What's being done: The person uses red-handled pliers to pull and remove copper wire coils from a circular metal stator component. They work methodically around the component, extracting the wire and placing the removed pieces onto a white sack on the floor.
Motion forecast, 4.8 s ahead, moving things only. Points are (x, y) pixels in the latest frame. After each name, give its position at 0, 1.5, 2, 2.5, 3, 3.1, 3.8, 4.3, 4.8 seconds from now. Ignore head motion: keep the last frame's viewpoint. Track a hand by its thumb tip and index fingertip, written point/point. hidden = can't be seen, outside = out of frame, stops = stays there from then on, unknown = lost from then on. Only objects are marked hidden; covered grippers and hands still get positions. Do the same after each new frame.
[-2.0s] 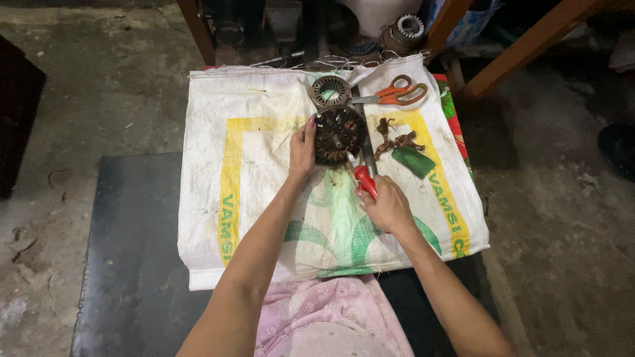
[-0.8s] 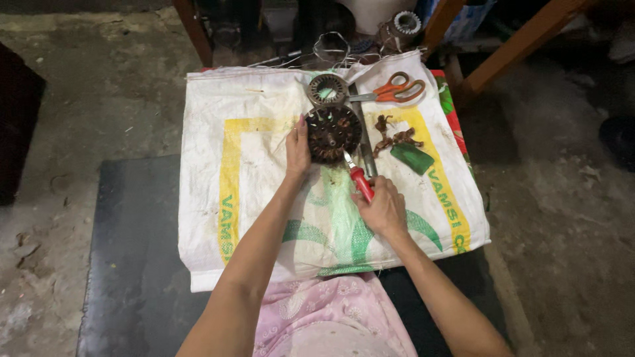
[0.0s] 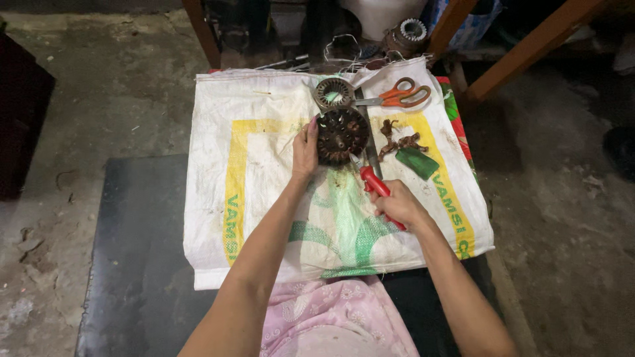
left hand: (312, 123)/(320, 123) (313, 120)/(318, 118) (310, 122)/(320, 123) (309, 123)/(318, 123) (310, 122)/(321, 129) (309, 123)/(321, 131) (343, 104)/(334, 113) (347, 102)/(329, 122) (354, 103)/(336, 117)
right hand: (376, 202)/(371, 199) (373, 191)/(373, 193) (359, 192)/(377, 179) (357, 203)/(374, 189) (359, 204)/(376, 192) (359, 196)/(374, 184) (362, 197)/(378, 179) (361, 193)/(369, 186) (365, 194)/(369, 195)

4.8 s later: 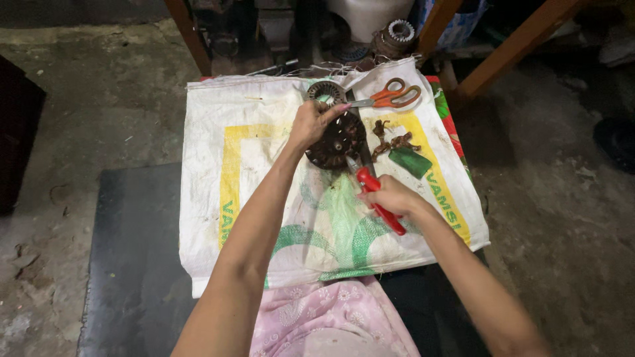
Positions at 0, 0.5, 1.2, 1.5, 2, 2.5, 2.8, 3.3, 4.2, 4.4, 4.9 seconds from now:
red-handled pliers: (371, 187) (375, 187) (375, 175) (371, 174) stops
round stator with copper coils: (334, 139) (339, 136) (332, 123) stops
left hand: (346, 107)/(329, 122) (349, 100)/(331, 122) (338, 82)/(328, 105) (335, 82)/(328, 102) (339, 83)/(329, 106) (338, 81)/(332, 101) (340, 80)/(335, 100) (342, 83)/(329, 106) (340, 82)/(336, 97) stops
right hand: (359, 197)/(364, 198) (372, 201)/(379, 188) (377, 193)/(366, 184) (375, 194)/(363, 185) (372, 194)/(364, 186) (370, 193)/(367, 188) (370, 194)/(367, 189) (371, 193)/(366, 189) (370, 186)/(370, 179) (358, 187)/(380, 176) (352, 195)/(363, 193)

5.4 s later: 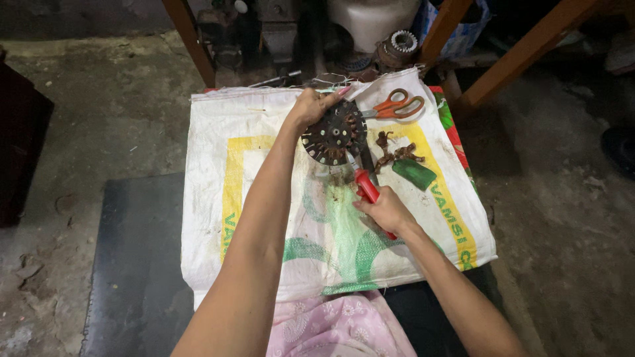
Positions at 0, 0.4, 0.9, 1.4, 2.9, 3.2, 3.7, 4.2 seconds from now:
left hand: (342, 93)/(333, 112) (341, 90)/(342, 95) (344, 98)/(339, 112) (342, 95)/(341, 107) (341, 93)/(340, 105) (342, 92)/(340, 106) (339, 95)/(333, 113) (342, 96)/(335, 111)
right hand: (353, 204)/(362, 204) (364, 201)/(372, 198) (376, 208)/(368, 204) (375, 207)/(366, 197) (354, 200)/(369, 200) (361, 206)/(376, 203) (368, 203)/(359, 201) (373, 202)/(355, 205)

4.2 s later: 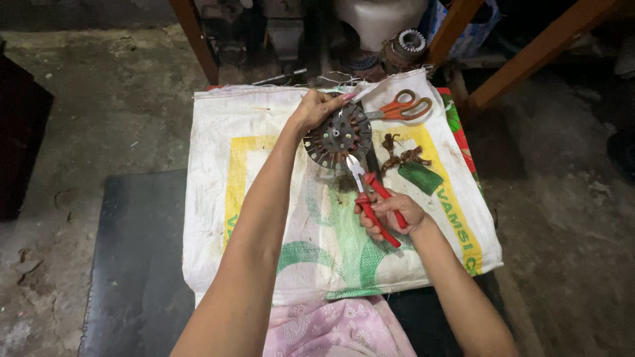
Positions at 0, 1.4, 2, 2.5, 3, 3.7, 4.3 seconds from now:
red-handled pliers: (374, 195) (377, 194) (385, 190) (386, 190) (385, 193) (374, 201) (377, 196)
right hand: (377, 207)/(358, 209) (382, 210)/(388, 207) (389, 208)/(381, 205) (385, 206)/(387, 206) (366, 207)/(379, 214) (369, 204)/(362, 211) (366, 206)/(378, 207)

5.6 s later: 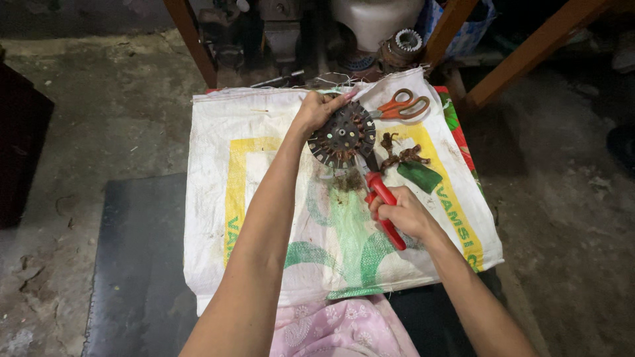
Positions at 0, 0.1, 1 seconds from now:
left hand: (347, 97)/(343, 111) (348, 98)/(342, 112) (361, 105)/(341, 120)
right hand: (382, 216)/(377, 216) (381, 214)/(375, 212) (390, 200)/(394, 190)

